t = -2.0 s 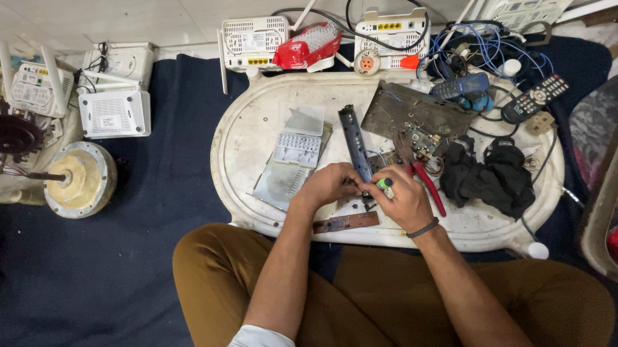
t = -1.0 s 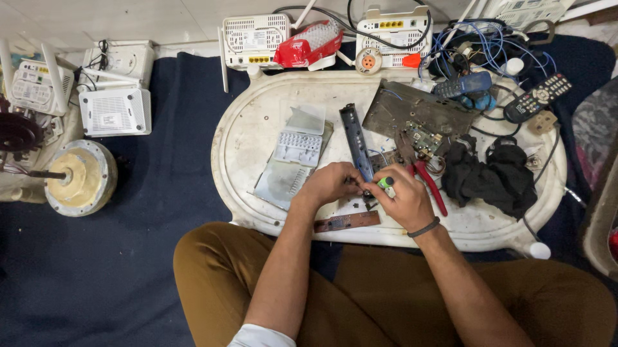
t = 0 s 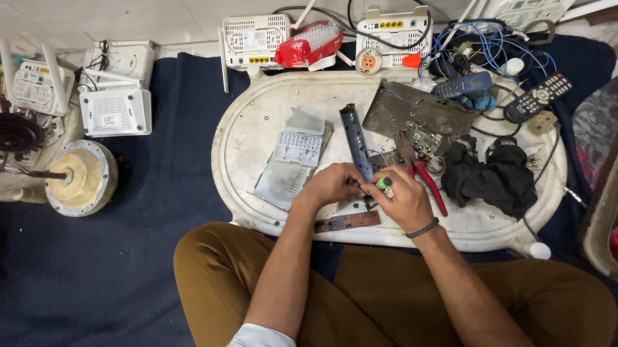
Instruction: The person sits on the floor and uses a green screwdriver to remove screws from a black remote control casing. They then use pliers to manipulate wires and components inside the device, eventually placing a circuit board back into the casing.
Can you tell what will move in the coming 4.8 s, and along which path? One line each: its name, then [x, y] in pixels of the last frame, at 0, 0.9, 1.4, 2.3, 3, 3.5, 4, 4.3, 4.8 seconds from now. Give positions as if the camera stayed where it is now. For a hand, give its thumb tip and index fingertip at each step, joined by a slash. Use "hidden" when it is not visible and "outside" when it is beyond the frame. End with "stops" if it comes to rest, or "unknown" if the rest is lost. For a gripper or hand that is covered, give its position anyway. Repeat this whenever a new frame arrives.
left hand: [361, 194]/[363, 187] [359, 194]/[357, 187] [362, 171]/[363, 169] [365, 188]/[374, 175] [365, 186]/[373, 178] [367, 183]/[381, 177] [369, 186]/[375, 179] [370, 186]/[380, 181] [369, 189]/[379, 176]
right hand: [366, 188]/[377, 179] [362, 187]/[379, 181] [361, 187]/[378, 182] [366, 191]/[367, 179] [363, 192]/[370, 176] [362, 190]/[374, 180] [364, 194]/[363, 180] [364, 194]/[371, 180] [364, 194]/[361, 178]

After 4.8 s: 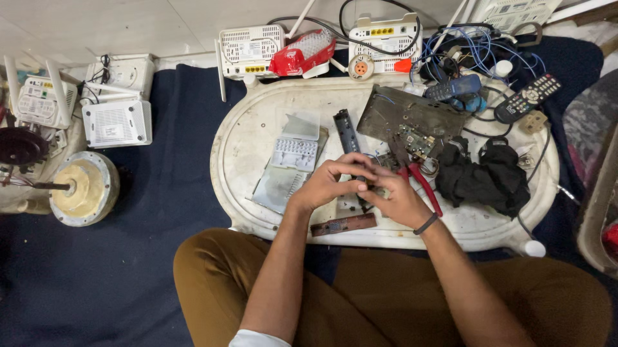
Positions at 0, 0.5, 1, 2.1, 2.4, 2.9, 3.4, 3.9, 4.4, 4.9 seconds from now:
left hand: [364, 191]/[374, 178] [365, 188]/[377, 181] [364, 188]/[377, 181] [364, 187]/[376, 181] [365, 191]/[375, 184] [365, 194]/[372, 187] [363, 194]/[375, 183] [353, 171]/[340, 171] [354, 172]/[346, 180] [354, 172]/[345, 182]
right hand: [359, 196]/[356, 180] [357, 193]/[365, 176] [362, 195]/[362, 180] [360, 195]/[361, 179] [358, 195]/[364, 177] [357, 197]/[363, 184] [356, 197]/[360, 178] [364, 198]/[365, 191] [358, 196]/[367, 186] [354, 196]/[370, 186]

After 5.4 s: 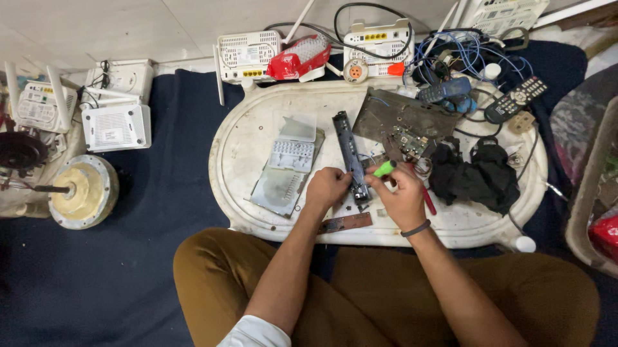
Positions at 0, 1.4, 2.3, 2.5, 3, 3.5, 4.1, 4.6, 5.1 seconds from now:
green screwdriver: [382, 171] [373, 185] [369, 182] [365, 191] [364, 192] [365, 190] [377, 182] [380, 173] [382, 171]
left hand: [350, 175]/[344, 185] [356, 197]/[350, 186] [354, 185]/[355, 165] [357, 187]/[364, 162] [348, 183]/[351, 159] [352, 182]/[351, 162] [352, 174]/[349, 158] [359, 169]/[361, 160] [357, 170]/[362, 164]
right hand: [369, 179]/[373, 173] [369, 191]/[374, 179] [365, 197]/[374, 184] [363, 202]/[368, 187] [360, 201]/[366, 197] [361, 199]/[367, 202] [368, 192]/[370, 196] [374, 182]/[373, 191] [374, 179]/[373, 176]

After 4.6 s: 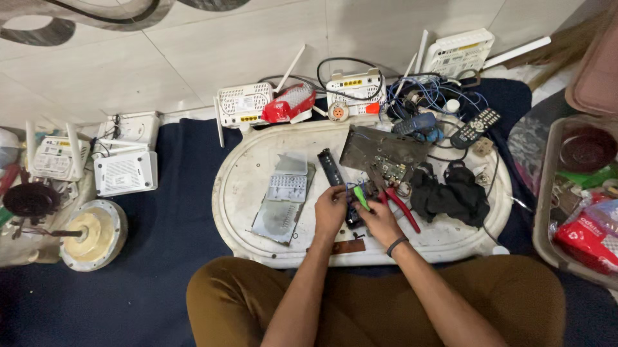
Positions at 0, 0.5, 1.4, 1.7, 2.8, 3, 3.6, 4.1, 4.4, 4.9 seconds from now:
green screwdriver: [361, 198] [362, 196] [367, 196] [358, 206] [354, 210] [356, 209] [358, 203] stops
left hand: [342, 196]/[344, 188] [341, 197]/[344, 191] [353, 208]/[352, 204] [346, 204]/[348, 202] [329, 198]/[323, 198] [329, 197]/[324, 197] [329, 196]/[322, 194] [329, 197]/[323, 194] [327, 198]/[320, 196] [329, 193]/[321, 190]
right hand: [357, 206]/[357, 215] [356, 204]/[355, 201] [355, 201]/[359, 184] [354, 209]/[355, 200] [348, 214]/[359, 215] [349, 213]/[356, 208] [354, 206]/[361, 197] stops

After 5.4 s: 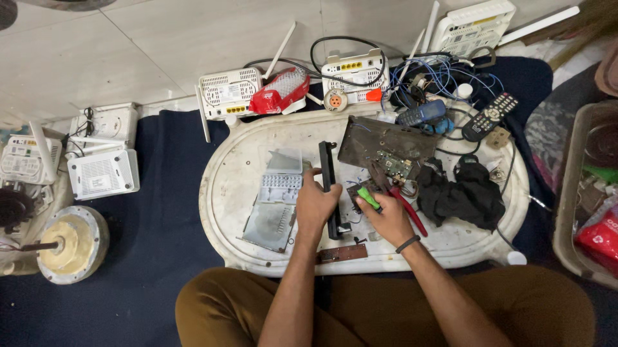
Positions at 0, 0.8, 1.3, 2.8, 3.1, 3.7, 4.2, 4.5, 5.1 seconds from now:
green screwdriver: [369, 199] [369, 194] [373, 190] [367, 190] [365, 192] [365, 195] [363, 196] [371, 187] [376, 185]
left hand: [334, 187]/[318, 173] [329, 185]/[319, 177] [329, 188]/[320, 177] [331, 191]/[320, 178] [336, 193]/[322, 181] [337, 195]/[324, 180] [337, 194]/[324, 181] [343, 185]/[336, 184] [352, 213]/[348, 210]
right hand: [358, 201]/[362, 200] [359, 198]/[360, 198] [365, 195]/[361, 194] [362, 196]/[366, 186] [362, 198]/[366, 189] [362, 201]/[366, 194] [360, 202]/[364, 193] [365, 193]/[369, 187] [369, 189]/[368, 183]

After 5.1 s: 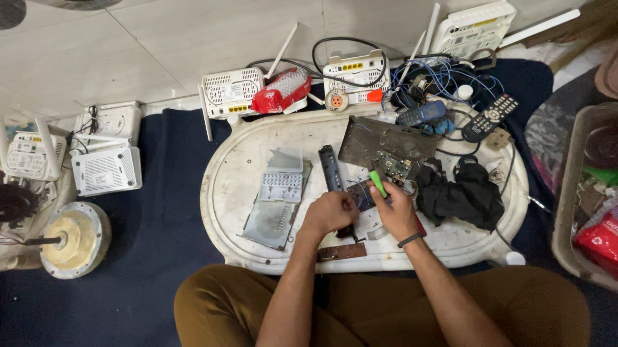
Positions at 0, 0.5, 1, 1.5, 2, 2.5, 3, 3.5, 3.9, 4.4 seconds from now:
green screwdriver: [379, 184] [376, 187] [374, 189] [373, 190] [372, 191] [366, 201] [355, 235] [345, 258] [362, 219] [375, 198]
long brown and green circuit board: [341, 253] [341, 253] [341, 253] [341, 253] [341, 253] [341, 253] [341, 253] [333, 250] [339, 214] [352, 192]
left hand: [354, 212]/[350, 209] [352, 211]/[356, 207] [355, 217]/[358, 213] [359, 224]/[359, 218] [360, 204]/[356, 202] [328, 191]/[318, 185] [322, 188]/[325, 188] [321, 188]/[321, 186] [296, 160]/[299, 156] [337, 181]/[344, 180]
right hand: [372, 189]/[371, 183] [370, 194]/[368, 188] [366, 197]/[370, 190] [366, 198]/[373, 187] [368, 196]/[372, 186] [354, 209]/[357, 197] [349, 241]/[341, 226] [346, 258]/[350, 247] [349, 221]/[348, 219] [362, 197]/[365, 209]

